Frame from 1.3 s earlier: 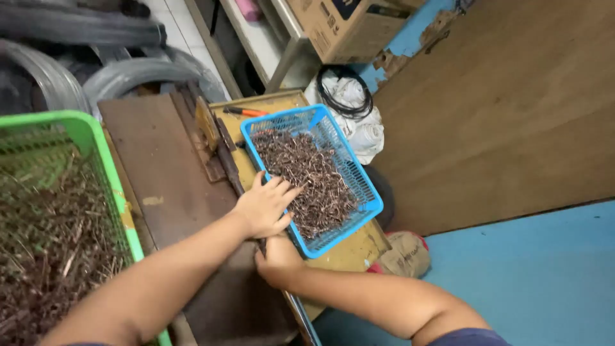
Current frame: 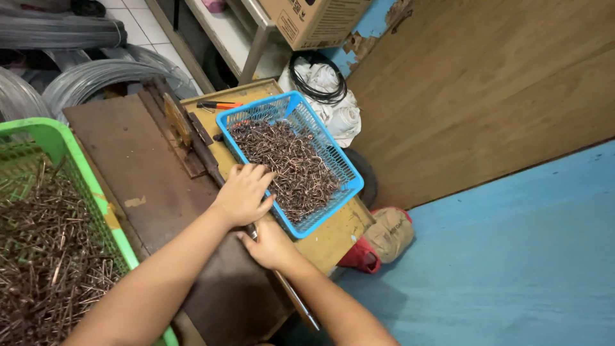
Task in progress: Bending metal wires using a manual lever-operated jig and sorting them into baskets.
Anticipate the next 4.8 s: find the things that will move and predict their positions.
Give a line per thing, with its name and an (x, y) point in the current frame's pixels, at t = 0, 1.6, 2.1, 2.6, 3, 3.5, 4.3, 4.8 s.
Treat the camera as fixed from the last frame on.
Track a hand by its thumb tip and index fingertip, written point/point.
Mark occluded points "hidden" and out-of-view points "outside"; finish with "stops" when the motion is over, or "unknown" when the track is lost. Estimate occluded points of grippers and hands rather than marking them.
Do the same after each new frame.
left hand: (275, 200)/(274, 175) (129, 236)/(121, 243) (110, 208)/(117, 161) (49, 263)/(46, 265) (71, 289)/(42, 282) (38, 304)/(51, 278) (42, 283)/(44, 276) (14, 276)/(25, 246)
right hand: (240, 237)/(242, 216) (243, 244)/(245, 209) (242, 243)/(244, 210) (242, 245)/(236, 208) (244, 244)/(237, 208) (245, 243)/(239, 208) (250, 243)/(244, 208) (253, 242)/(245, 207)

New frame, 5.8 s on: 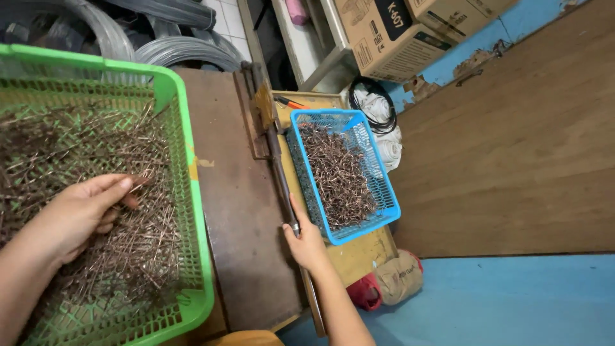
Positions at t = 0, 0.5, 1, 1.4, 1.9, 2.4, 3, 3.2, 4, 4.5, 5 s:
metal lever handle of the bending jig: (283, 189) (283, 184) (300, 185) (302, 182) (287, 187) (288, 188) (283, 187) (281, 189) (283, 193) (282, 186) (282, 177)
U-shaped copper wire: (133, 185) (144, 171) (236, 127) (239, 126) (247, 124) (247, 123) (249, 122) (262, 121) (262, 121) (262, 121) hidden
left hand: (125, 190)/(137, 182) (124, 185)/(138, 172) (224, 134)/(227, 127) (231, 133)/(232, 124) (238, 128)/(239, 122) (232, 126)/(230, 124) (232, 126)/(229, 120) (266, 142)/(268, 122) (327, 198)/(330, 173) (325, 199)/(331, 175) (316, 194)/(327, 172)
right hand: (288, 230)/(291, 196) (285, 229)/(290, 196) (303, 221)/(303, 182) (307, 218)/(306, 178) (290, 230)/(292, 193) (291, 227)/(293, 192) (286, 229)/(289, 192) (283, 230)/(287, 196) (277, 221)/(283, 227) (278, 222)/(285, 222) (277, 226)/(287, 219)

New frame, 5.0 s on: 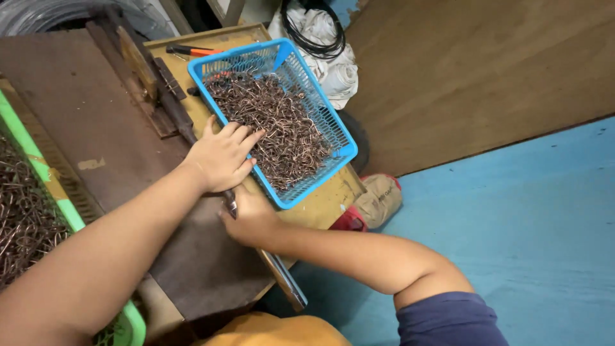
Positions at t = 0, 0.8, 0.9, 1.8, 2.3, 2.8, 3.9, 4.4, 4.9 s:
metal lever handle of the bending jig: (204, 156) (214, 166) (209, 161) (213, 171) (210, 174) (218, 173) (204, 169) stops
U-shaped copper wire: hidden hidden hidden hidden hidden (124, 104) (105, 237) hidden hidden
left hand: (253, 162)/(259, 132) (253, 161)/(265, 128) (254, 162)/(264, 125) (255, 169)/(263, 137) (188, 135)/(181, 112) (119, 109)/(117, 105) (56, 229)/(55, 236) (15, 171)/outside unknown
right hand: (213, 214)/(225, 201) (230, 211)/(230, 213) (231, 213)/(230, 211) (224, 212)/(231, 202) (223, 216)/(227, 180) (231, 212)/(221, 165) (221, 215)/(220, 175) stops

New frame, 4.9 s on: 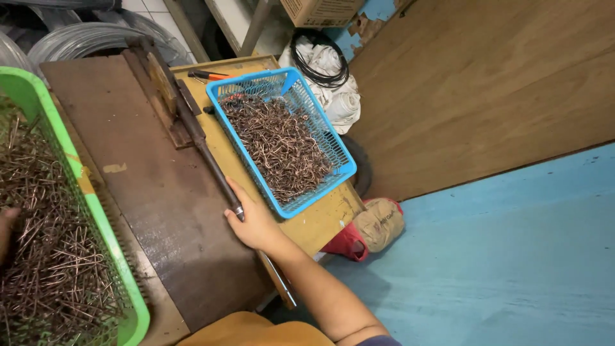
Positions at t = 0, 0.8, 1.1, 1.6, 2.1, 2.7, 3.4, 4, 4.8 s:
metal lever handle of the bending jig: (216, 171) (223, 179) (225, 182) stops
U-shaped copper wire: hidden hidden hidden hidden hidden (8, 208) (26, 212) (18, 218) hidden

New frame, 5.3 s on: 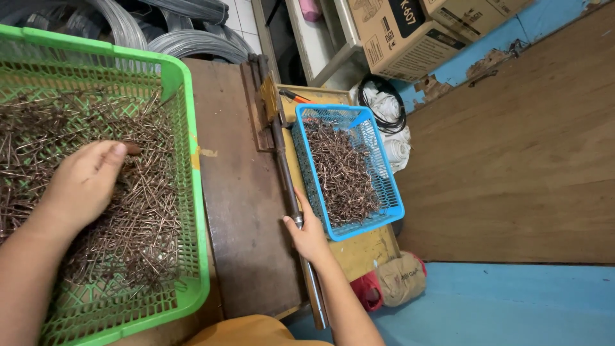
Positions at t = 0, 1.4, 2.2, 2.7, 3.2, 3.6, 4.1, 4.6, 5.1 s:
metal lever handle of the bending jig: (288, 187) (289, 185) (288, 183) (288, 185) (289, 182) (326, 164) (328, 159) (326, 163) (314, 164)
U-shaped copper wire: hidden hidden hidden (106, 143) (217, 134) (248, 112) (246, 109) (245, 107) (254, 108)
left hand: (122, 151)/(128, 150) (94, 146)/(92, 137) (143, 190)/(140, 185) (103, 147)/(118, 137) (200, 139)/(200, 134) (235, 113)/(234, 116) (233, 104)/(233, 107) (234, 105)/(235, 110) (246, 106)/(247, 103)
right hand: (288, 221)/(295, 187) (288, 221)/(296, 187) (288, 221)/(296, 187) (288, 221)/(296, 187) (293, 223)/(302, 183) (330, 191)/(328, 147) (332, 186)/(329, 144) (329, 189)/(327, 148) (318, 199)/(319, 156)

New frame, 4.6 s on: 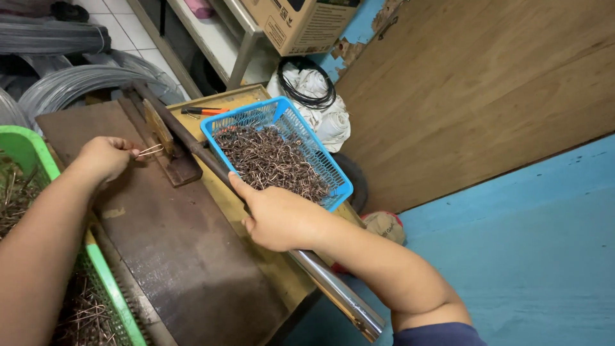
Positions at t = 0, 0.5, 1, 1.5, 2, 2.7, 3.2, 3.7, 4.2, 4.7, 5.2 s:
metal lever handle of the bending jig: (238, 192) (229, 196) (216, 206) (217, 211) (214, 212) (214, 213) (218, 213) (224, 213) stops
U-shaped copper wire: (150, 151) (161, 148) (164, 147) (162, 151) (161, 151) (163, 150) (160, 154) (160, 154) (160, 154) hidden hidden
left hand: (135, 155)/(139, 159) (151, 150)/(151, 145) (152, 148)/(147, 143) (145, 156)/(142, 155) (146, 156)/(145, 154) (146, 159)/(139, 152) (264, 205)/(260, 176) (266, 206)/(264, 181) (265, 209)/(265, 183) (264, 205)/(266, 181) (259, 205)/(264, 179)
right hand: (252, 220)/(236, 175) (247, 232)/(233, 185) (242, 254)/(230, 209) (236, 255)/(229, 212) (233, 257)/(227, 215) (233, 258)/(227, 215) (227, 259)/(233, 226) (230, 257)/(240, 239) (231, 249)/(237, 236) (233, 250)/(234, 226) (233, 253)/(234, 238)

